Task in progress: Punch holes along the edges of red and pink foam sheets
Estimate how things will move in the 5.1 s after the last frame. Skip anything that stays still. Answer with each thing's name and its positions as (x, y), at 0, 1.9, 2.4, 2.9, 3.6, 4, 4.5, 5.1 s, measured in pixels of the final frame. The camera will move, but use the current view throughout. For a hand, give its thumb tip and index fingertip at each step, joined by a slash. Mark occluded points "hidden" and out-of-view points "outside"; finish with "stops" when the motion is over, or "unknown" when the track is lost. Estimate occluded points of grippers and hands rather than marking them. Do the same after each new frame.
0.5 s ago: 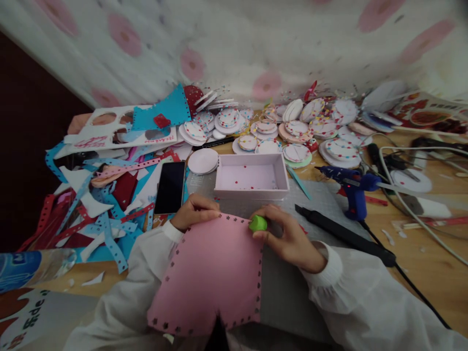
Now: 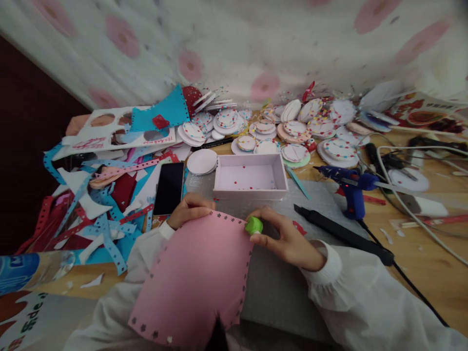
pink foam sheet with punched edges: (199, 278) (199, 276) (210, 260) hidden hidden (190, 324) (190, 320) (190, 318)
small green hole punch: (254, 225) (256, 225) (266, 203) (253, 175) (287, 195) (282, 188) (278, 182) (273, 176)
left hand: (210, 211)/(200, 222) (204, 208)/(194, 220) (197, 209)/(189, 218) unknown
right hand: (249, 237)/(249, 228) (249, 236)/(250, 231) (271, 208)/(259, 202) (247, 178)/(250, 178) (275, 203)/(273, 194) (248, 235)/(251, 234) (246, 231)/(248, 237) (265, 174)/(264, 176)

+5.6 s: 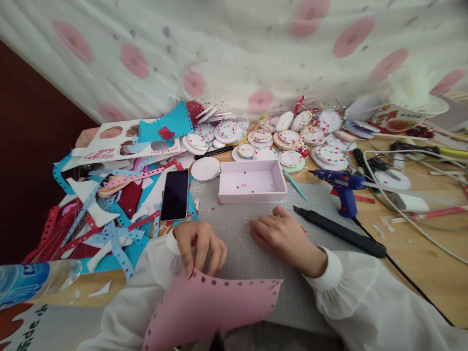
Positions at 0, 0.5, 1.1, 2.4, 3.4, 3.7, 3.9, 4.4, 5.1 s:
pink foam sheet with punched edges: (208, 310) (208, 311) (207, 310) (217, 296) (213, 295) stops
small green hole punch: (272, 200) (270, 225) hidden hidden (275, 202) hidden hidden hidden (275, 217)
left hand: (185, 282)/(186, 279) (185, 280)/(187, 274) (185, 280)/(185, 279) (192, 273)/(183, 268) (187, 275)/(191, 270) (190, 268)/(196, 270) (186, 272)/(185, 268) (186, 272)/(189, 269) (189, 268)/(196, 266)
right hand: (254, 229)/(257, 232) (258, 214)/(259, 218) (255, 226)/(259, 231) (254, 223)/(252, 226) (264, 191)/(260, 186) (251, 221)/(251, 221) (252, 223)/(251, 225) (251, 218)/(255, 226) (260, 207)/(257, 202)

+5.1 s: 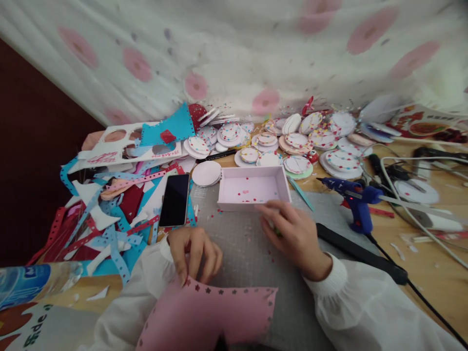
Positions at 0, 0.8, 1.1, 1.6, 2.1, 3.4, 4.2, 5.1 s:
pink foam sheet with punched edges: (205, 315) (209, 304) (243, 259) (246, 276) (245, 290) (241, 295) (250, 292) (255, 293)
small green hole punch: (276, 230) (287, 232) (291, 232) (277, 228) hidden (280, 206) stops
left hand: (180, 285)/(189, 280) (187, 273)/(189, 263) (210, 229)/(208, 233) (226, 236)/(223, 240) (221, 241)/(227, 239) (217, 262)/(230, 246) (249, 277)/(240, 243) (246, 277)/(238, 242)
right hand: (261, 219)/(258, 212) (260, 219)/(257, 216) (280, 209)/(271, 234) (258, 233)/(261, 239) (268, 217)/(261, 214) (261, 256)/(249, 246) (267, 264)/(249, 246) (280, 278)/(267, 250)

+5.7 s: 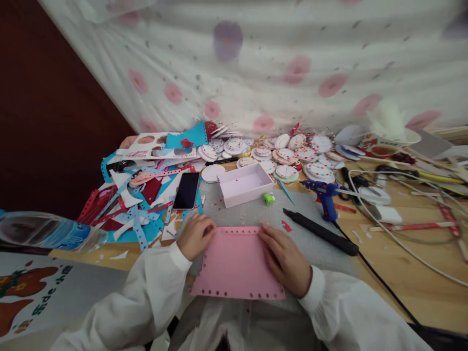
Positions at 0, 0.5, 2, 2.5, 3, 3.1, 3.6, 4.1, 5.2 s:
pink foam sheet with punched edges: (237, 263) hidden (211, 235) (211, 245) (211, 243) (211, 243) (211, 242) (211, 242) (212, 246)
black utility knife: (322, 232) (322, 232) (302, 243) (289, 292) (285, 287) (284, 287) (283, 287) (281, 280) (286, 286)
right hand: (269, 249)/(258, 234) (248, 217)/(241, 200) (304, 255)/(304, 243) (298, 300)/(292, 286) (293, 295)/(286, 281) (293, 294)/(285, 280) (290, 294)/(283, 280) (288, 287)/(281, 274) (291, 292)/(283, 277)

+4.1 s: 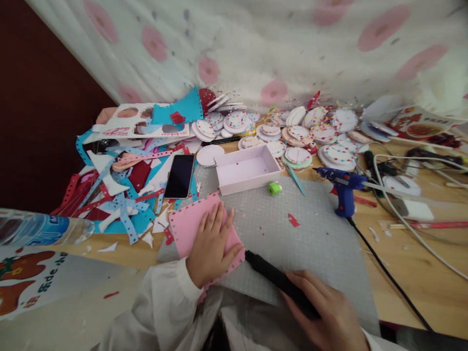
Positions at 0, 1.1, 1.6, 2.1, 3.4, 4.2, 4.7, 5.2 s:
pink foam sheet with punched edges: (205, 238) (207, 243) (204, 260) (147, 219) (198, 233) (200, 216) stops
shallow white box: (248, 169) (248, 169) (248, 169) (248, 169) (246, 159) (242, 153) stops
black utility knife: (283, 284) (288, 290) (316, 285) (310, 242) (237, 179) (267, 216) (273, 245) (261, 258)
left hand: (242, 246)/(233, 212) (237, 246)/(235, 216) (219, 225)/(225, 226) (149, 264)/(170, 247) (228, 261)/(228, 226) (217, 236)/(230, 208) (222, 226)/(226, 201) (220, 223)/(227, 202)
right hand: (291, 294)/(284, 278) (294, 299)/(286, 282) (321, 297)/(317, 282) (318, 252)/(294, 244) (241, 193)/(241, 184) (270, 227)/(272, 216) (279, 255)/(271, 238) (267, 269)/(257, 253)

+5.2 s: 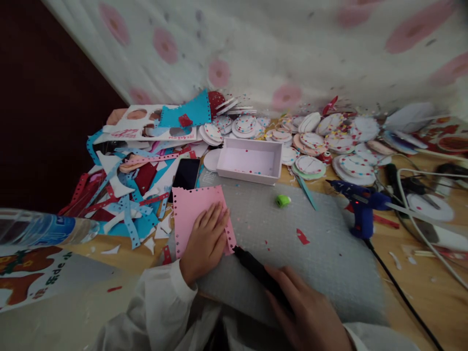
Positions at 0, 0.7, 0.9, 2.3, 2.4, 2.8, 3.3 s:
black utility knife: (266, 280) (261, 269) (263, 268) (261, 257) (261, 258) (263, 256) (256, 241)
left hand: (223, 234)/(231, 212) (230, 235)/(229, 210) (230, 237)/(229, 210) (231, 239)/(229, 210) (232, 240)/(229, 210) (234, 242)/(229, 210) unknown
right hand: (272, 291)/(262, 272) (266, 280)/(258, 258) (269, 280)/(259, 257) (271, 269)/(260, 249) (272, 270)/(261, 250) (272, 267)/(261, 249) (262, 252)/(255, 235)

